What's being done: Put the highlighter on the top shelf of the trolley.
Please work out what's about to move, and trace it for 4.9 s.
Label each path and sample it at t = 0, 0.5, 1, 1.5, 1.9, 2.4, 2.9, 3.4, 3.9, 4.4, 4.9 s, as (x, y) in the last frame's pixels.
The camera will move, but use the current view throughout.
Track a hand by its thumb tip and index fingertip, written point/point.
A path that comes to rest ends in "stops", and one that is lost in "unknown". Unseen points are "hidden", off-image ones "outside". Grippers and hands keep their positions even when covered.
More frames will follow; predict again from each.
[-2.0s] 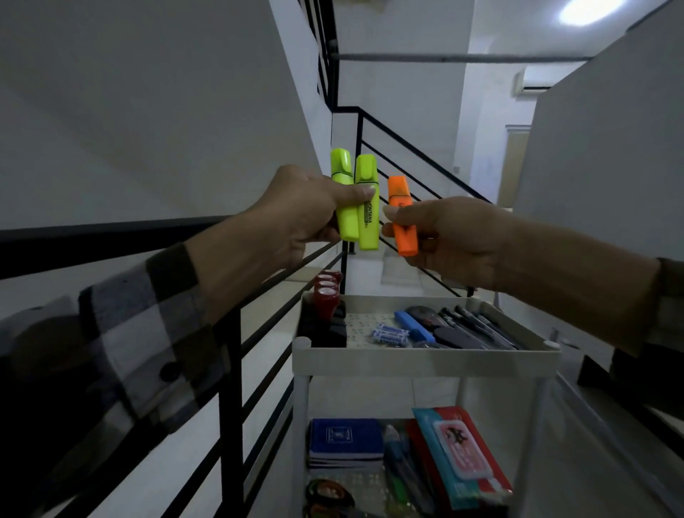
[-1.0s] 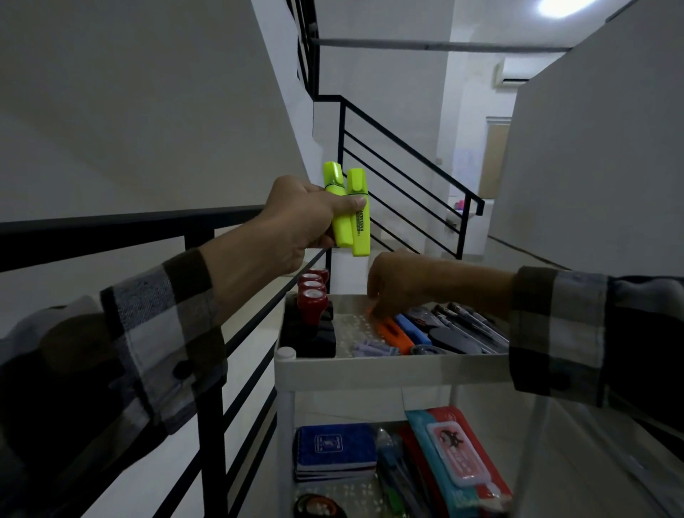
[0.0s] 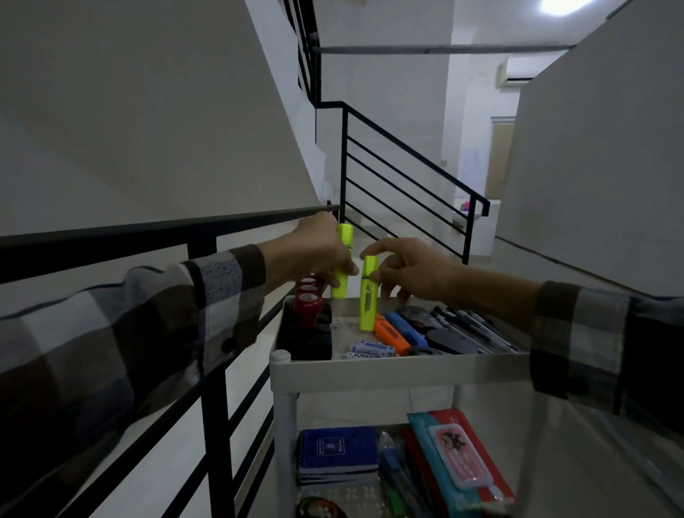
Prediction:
yellow highlighter: (369, 295) (366, 331) (364, 330) (368, 333) (371, 333) (368, 331) stops
yellow highlighter: (342, 262) (347, 295) (347, 314) (343, 323) (339, 325) (343, 337) stops
left hand: (359, 271)/(345, 252) (362, 276)/(370, 271) (354, 281)/(362, 273) (353, 291)/(357, 286) (345, 293)/(348, 289) (351, 304)/(358, 302) (343, 269)/(355, 274) (346, 305)/(347, 299) (340, 332)/(348, 310) (341, 331)/(354, 309) (400, 302)/(391, 271)
right hand: (375, 273)/(364, 256) (376, 306)/(361, 302) (373, 312)/(359, 309) (357, 321)/(366, 313) (360, 318)/(360, 304) (369, 313)/(362, 303) (346, 328)/(337, 319) (401, 307)/(391, 299) (397, 331)/(389, 325) (388, 333)/(375, 316) (425, 305)/(415, 284)

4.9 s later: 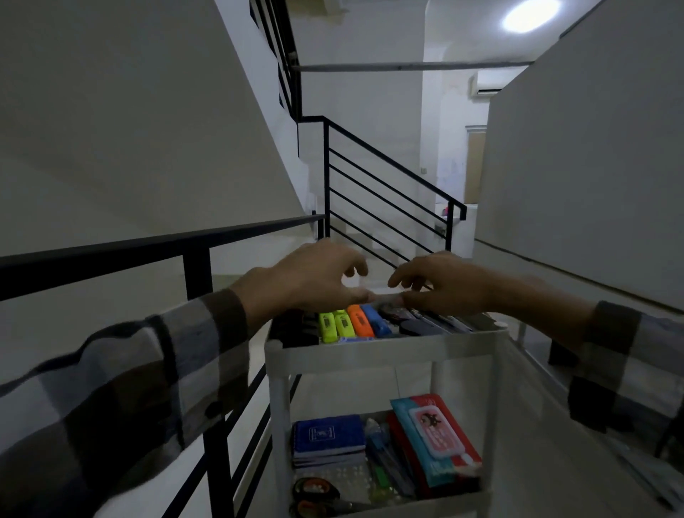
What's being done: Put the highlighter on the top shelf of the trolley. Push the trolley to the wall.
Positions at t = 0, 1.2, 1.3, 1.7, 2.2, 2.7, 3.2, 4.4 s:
white tiered trolley: (383, 406) (383, 406) (383, 406) (383, 406) (377, 385) (394, 390) (460, 399) outside
left hand: (374, 295)/(366, 270) (367, 325)/(344, 273) (365, 328)/(342, 273) (310, 263)/(271, 260) (347, 282)/(284, 296) (363, 286)/(301, 292) (425, 296)/(366, 297) outside/(596, 299)
right hand: (396, 296)/(388, 280) (426, 325)/(415, 303) (427, 326)/(419, 299) (431, 297)/(434, 268) (447, 295)/(454, 276) (461, 290)/(466, 280) (537, 287)/(532, 283) outside

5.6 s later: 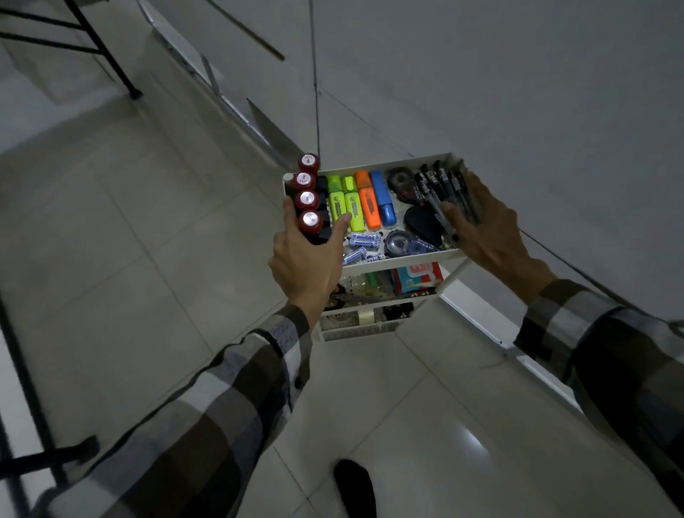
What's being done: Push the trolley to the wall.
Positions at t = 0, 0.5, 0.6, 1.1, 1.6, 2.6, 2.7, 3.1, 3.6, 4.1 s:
white tiered trolley: (374, 254) (437, 256) (445, 256) (456, 247) (468, 239) (468, 226) (466, 229) (436, 268) (437, 268) (449, 254)
left hand: (343, 212)/(282, 195) (422, 199)/(378, 165) (432, 195)/(391, 158) (466, 176)/(435, 149) (472, 168)/(450, 140) (465, 154)/(442, 129) (461, 148)/(442, 133) (404, 176)/(412, 184) (395, 191)/(398, 211) (380, 259)/(383, 256)
right hand: (445, 202)/(468, 173) (523, 235)/(560, 213) (530, 240)/(567, 222) (545, 244)/(602, 238) (550, 242)/(612, 242) (587, 246)/(600, 232) (592, 238)/(604, 232) (536, 285)/(532, 270) (533, 283)/(522, 281) (456, 315)/(464, 316)

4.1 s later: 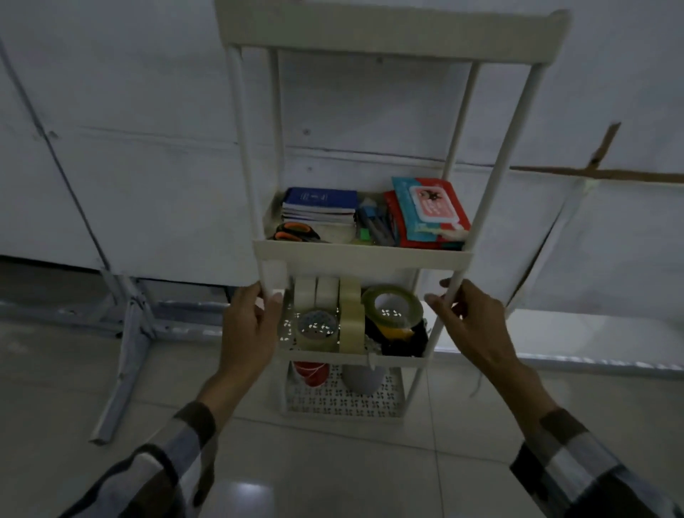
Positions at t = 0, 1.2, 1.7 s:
white tiered trolley: (363, 230) (358, 258) (360, 255)
left hand: (277, 288)/(277, 288) (279, 378)/(278, 386) (281, 376)/(281, 381)
right hand: (434, 293)/(441, 291) (410, 385)/(411, 387) (409, 384)/(412, 388)

